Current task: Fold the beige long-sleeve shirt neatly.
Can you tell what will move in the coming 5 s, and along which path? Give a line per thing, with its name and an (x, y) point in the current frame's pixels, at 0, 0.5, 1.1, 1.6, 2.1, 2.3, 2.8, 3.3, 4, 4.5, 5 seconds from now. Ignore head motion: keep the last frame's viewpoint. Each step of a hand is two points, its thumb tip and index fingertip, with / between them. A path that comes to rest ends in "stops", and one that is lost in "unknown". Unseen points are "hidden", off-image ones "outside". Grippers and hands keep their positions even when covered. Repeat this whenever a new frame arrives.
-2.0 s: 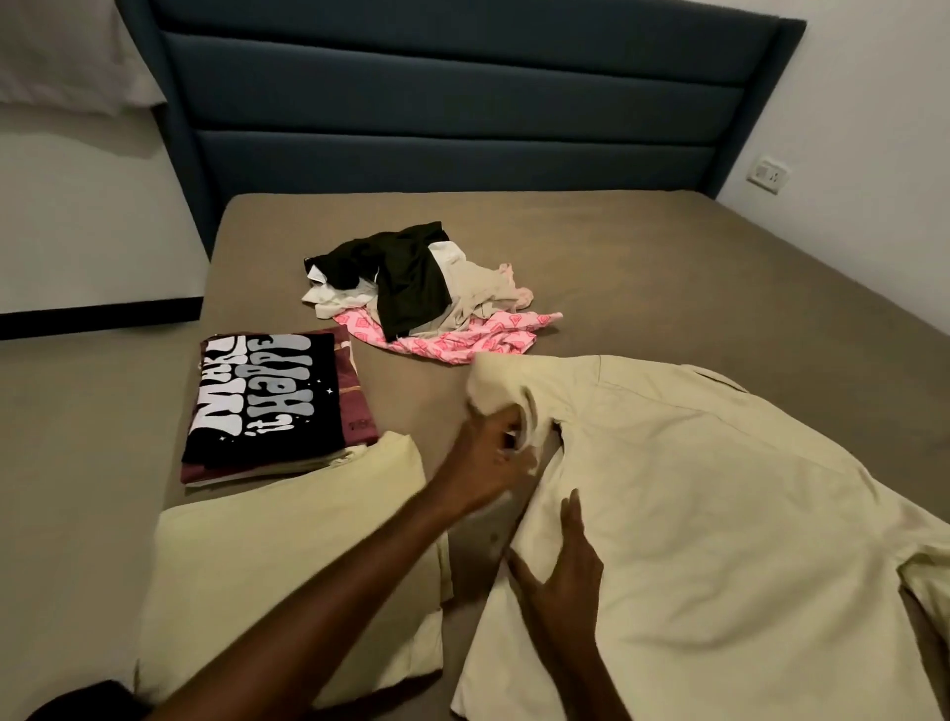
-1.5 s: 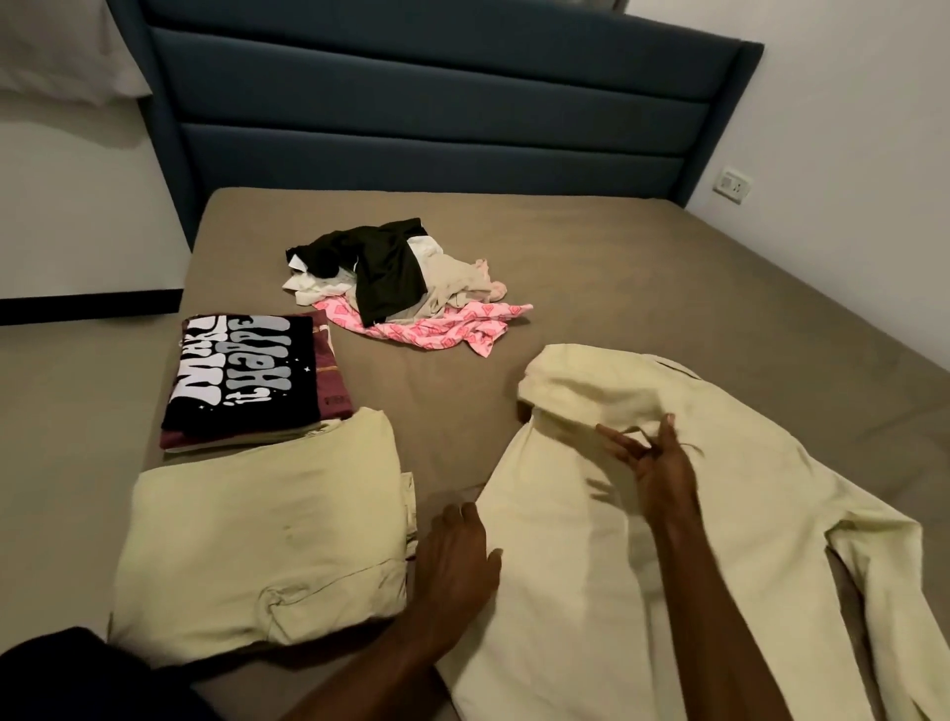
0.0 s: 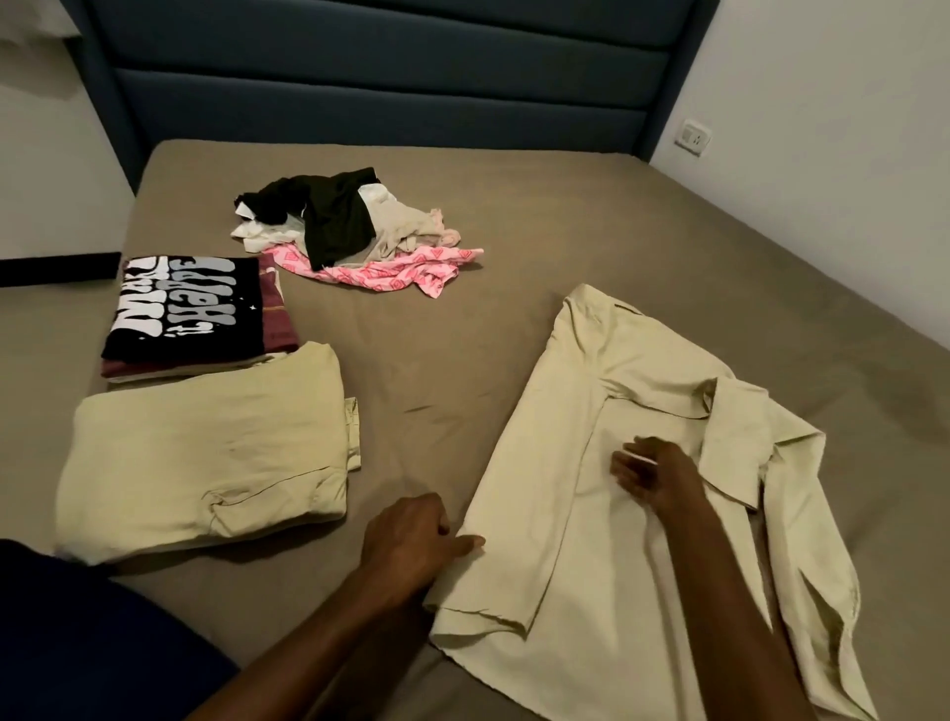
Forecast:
beige long-sleeve shirt: (641, 468) (631, 490) (616, 501) (612, 503) (628, 500) (640, 487) (638, 457) (643, 429) (638, 433) (638, 441) (637, 442)
left hand: (485, 536)/(441, 528) (447, 597)/(427, 621) (429, 634)/(435, 574) (423, 623)/(439, 555) (478, 571)/(475, 528) (528, 528)/(517, 475) (549, 354)/(539, 339) (596, 300)/(568, 302) (606, 330)/(603, 310) (603, 351)/(584, 311) (577, 398)/(567, 363)
right hand: (635, 446)/(628, 452) (531, 556)/(555, 540) (486, 587)/(491, 582) (499, 633)/(506, 628) (550, 519)/(548, 513) (581, 448)/(573, 433) (598, 389)/(609, 383) (587, 394)/(605, 375) (617, 390)/(632, 387) (624, 392)/(668, 401) (635, 394)/(669, 405)

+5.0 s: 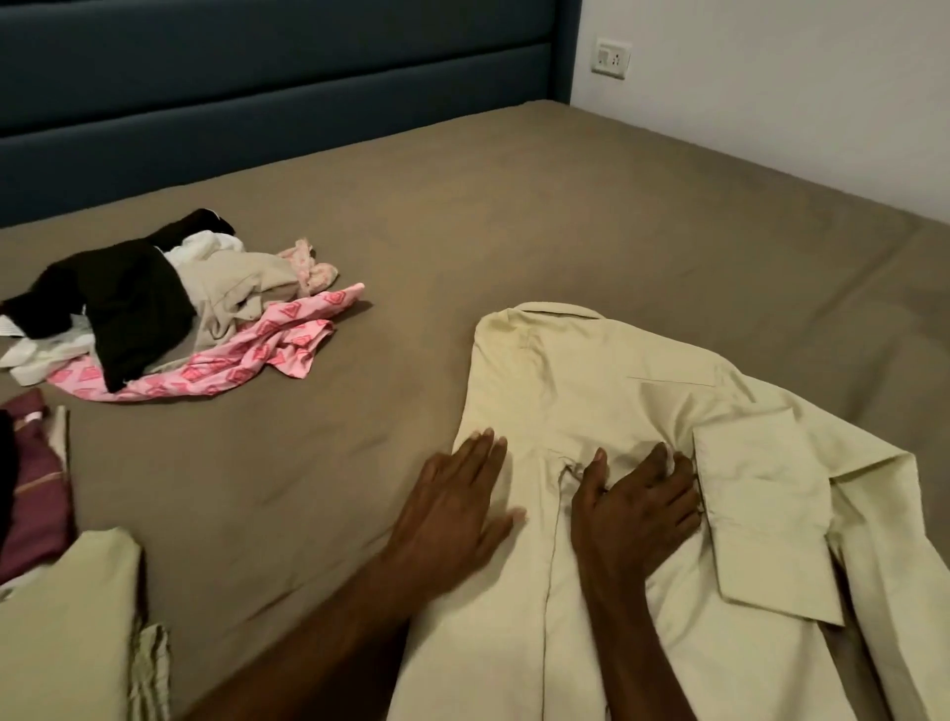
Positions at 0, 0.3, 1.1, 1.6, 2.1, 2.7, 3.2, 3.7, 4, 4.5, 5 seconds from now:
beige long-sleeve shirt: (631, 550) (641, 599) (652, 719) outside outside outside (618, 702) (603, 653) (601, 649) (603, 632) (604, 616)
left hand: (519, 508)/(497, 443) outside/(442, 629) outside/(407, 705) outside outside outside outside outside outside outside outside
right hand: (610, 458)/(665, 459) (613, 471)/(651, 466) (811, 526)/(818, 480) outside outside outside (500, 518)/(536, 474) (477, 459)/(518, 413) (436, 484)/(494, 411) (474, 406)/(522, 373) (456, 429)/(494, 378)

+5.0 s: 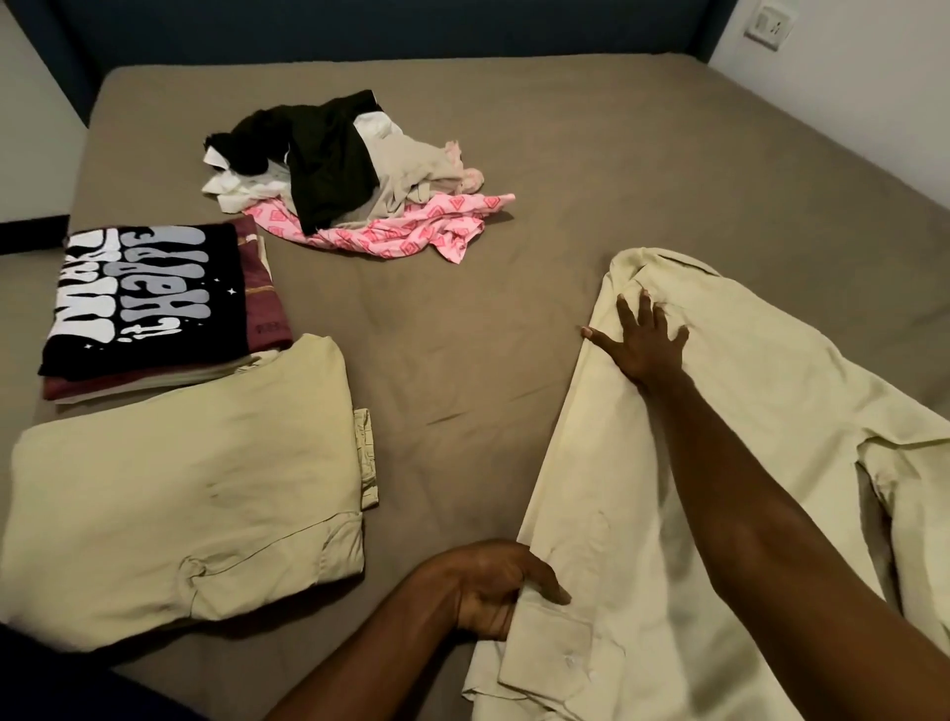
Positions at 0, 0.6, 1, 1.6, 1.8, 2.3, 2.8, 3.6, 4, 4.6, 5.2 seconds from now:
beige long-sleeve shirt: (705, 483) (729, 523) (730, 547) (730, 554) (737, 567) (748, 605) (708, 556) (686, 536) (680, 540) (659, 496) (672, 476)
left hand: (559, 612)/(583, 607) (562, 595)/(559, 575) (526, 614)/(535, 542) (509, 645)/(527, 612) (528, 635)/(539, 607) (603, 647)/(606, 614) (627, 516)/(595, 466) (621, 499)/(613, 479) (617, 394)/(613, 397) (565, 214)/(581, 228) (562, 180)/(568, 196)
right hand: (587, 335)/(621, 304) (600, 469)/(634, 417) (608, 498)/(633, 452) (898, 690)/outside outside outside (814, 660)/(848, 650) (855, 694)/(866, 673) (837, 695)/(829, 650) (733, 618)/(742, 613) (705, 567)/(707, 573)

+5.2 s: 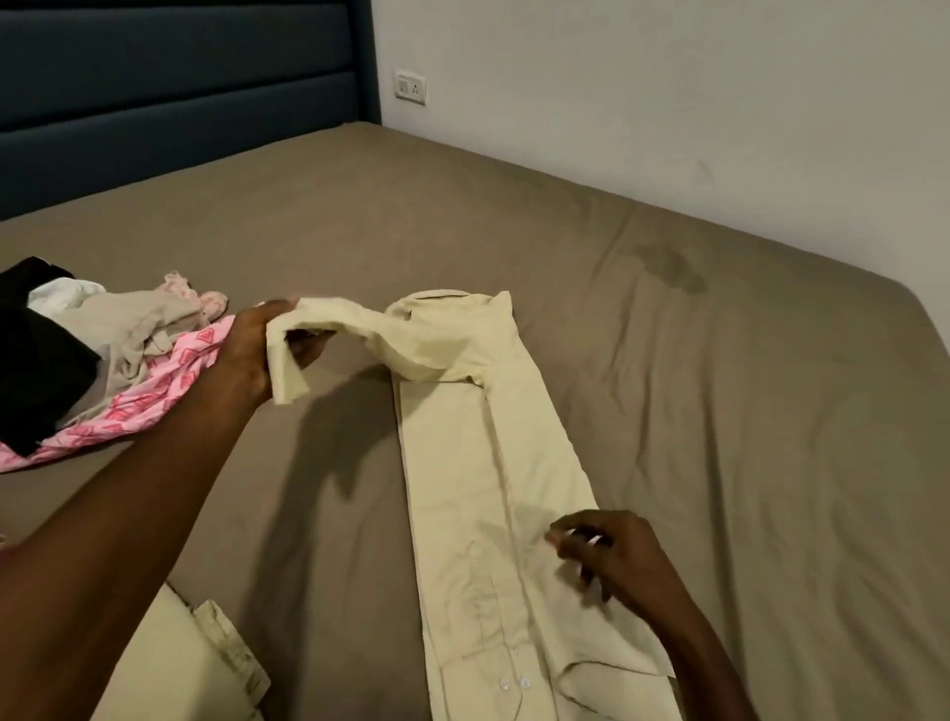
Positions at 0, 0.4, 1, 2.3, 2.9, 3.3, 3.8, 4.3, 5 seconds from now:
beige long-sleeve shirt: (497, 483) (490, 482) (484, 469) (490, 465) (507, 512) (498, 502) (493, 498) (495, 496) (503, 516)
left hand: (293, 298)/(307, 306) (248, 373)/(238, 368) (359, 398)/(363, 363) (566, 519)/(538, 458) (587, 643)/(569, 589) (277, 513)/(208, 512) (235, 471)/(226, 470) (262, 459)/(255, 459) (595, 657)/(587, 623)
right hand: (548, 534)/(554, 535) (542, 538)/(559, 488) (517, 403)/(529, 373) (521, 411)/(532, 381) (567, 570)/(584, 508) (541, 557)/(557, 500) (540, 558)/(556, 502) (538, 557)/(555, 501) (588, 540)/(577, 494)

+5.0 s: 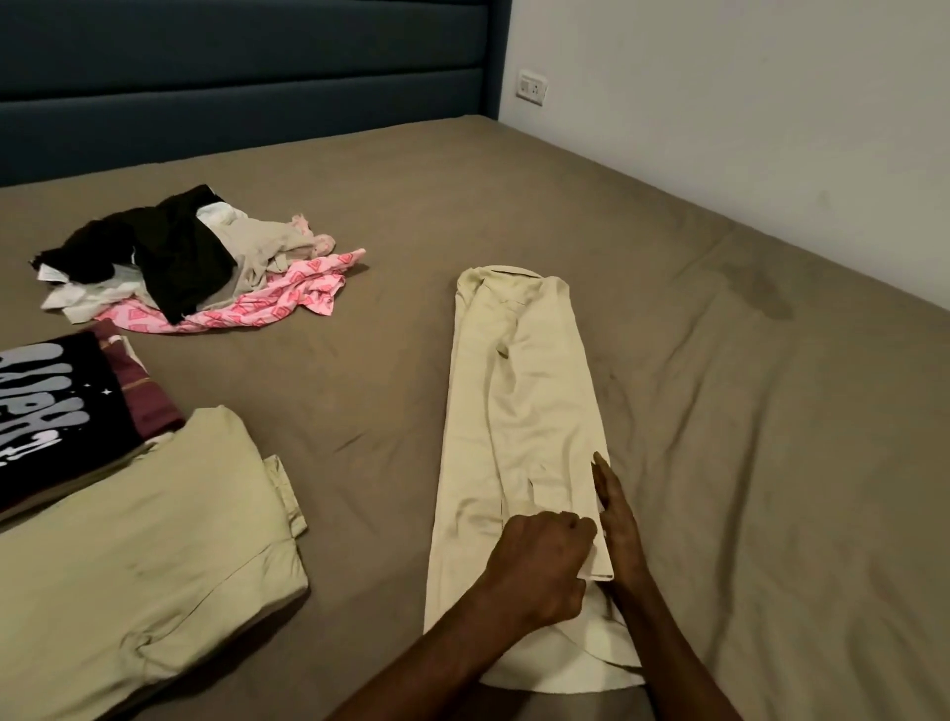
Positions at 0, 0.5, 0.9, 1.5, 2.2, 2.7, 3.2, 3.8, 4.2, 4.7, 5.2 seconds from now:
beige long-sleeve shirt: (522, 453) (528, 461) (528, 457) (525, 418) (520, 415) (524, 417) (528, 449) (532, 457) (531, 370) (525, 374) (517, 442)
left hand: (575, 586)/(575, 554) (568, 585)/(552, 561) (492, 476)/(490, 465) (505, 363)/(498, 374) (492, 357)/(486, 366) (538, 474)/(526, 440) (414, 531)/(429, 488) (462, 568)/(501, 530) (497, 359)/(498, 366) (451, 422)/(456, 434) (429, 513)/(443, 515)
right hand: (597, 498)/(597, 457) (586, 517)/(578, 471) (587, 441)/(593, 400) (547, 337)/(556, 315) (539, 337)/(558, 310) (548, 330)/(572, 309) (630, 511)/(594, 462) (597, 585)/(574, 530) (578, 377)/(570, 378) (576, 412)/(566, 422) (576, 514)/(570, 515)

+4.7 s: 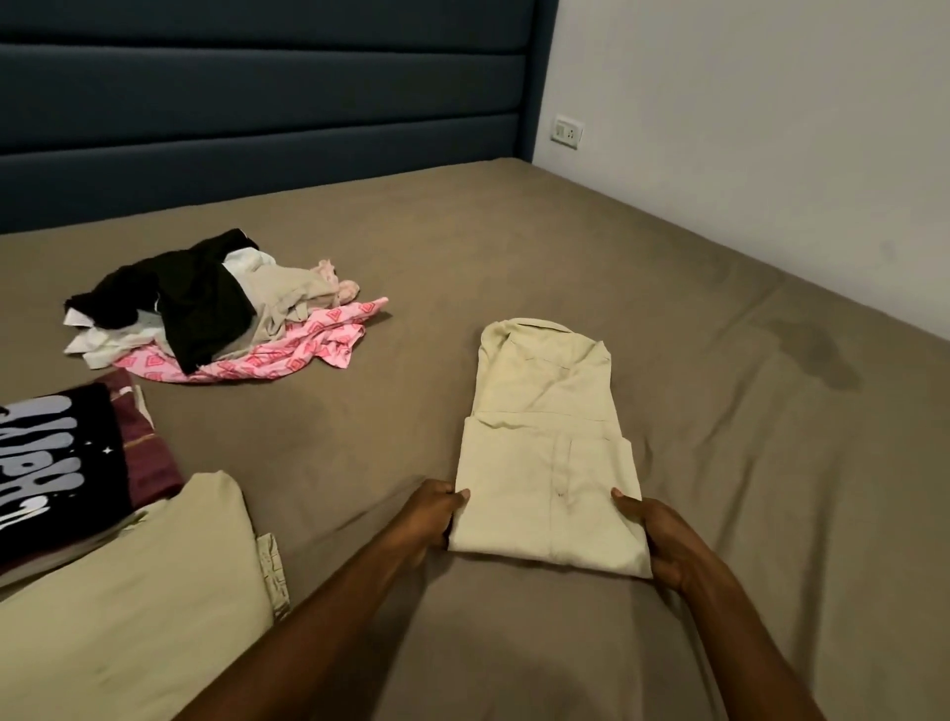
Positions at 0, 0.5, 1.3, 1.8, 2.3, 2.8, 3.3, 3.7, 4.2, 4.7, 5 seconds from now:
beige long-sleeve shirt: (549, 449) (536, 534) (509, 658) (512, 673) (514, 668) (512, 657) (516, 653) (522, 678) (507, 668) stops
left hand: (464, 499)/(469, 513) (432, 615)/(448, 619) outside outside/(454, 716) (328, 708)/(366, 641) outside/(417, 654) (413, 710)/(439, 635) (392, 706)/outside (435, 660)/(431, 663) (418, 642)/(429, 641) outside/(425, 684)
right hand: (607, 498)/(594, 506) (604, 630)/(596, 627) outside outside/(556, 719) outside/(647, 713) outside/(600, 693) outside/(580, 677) outside (588, 681)/(578, 664) (614, 657)/(603, 655) (611, 651)/(603, 657)

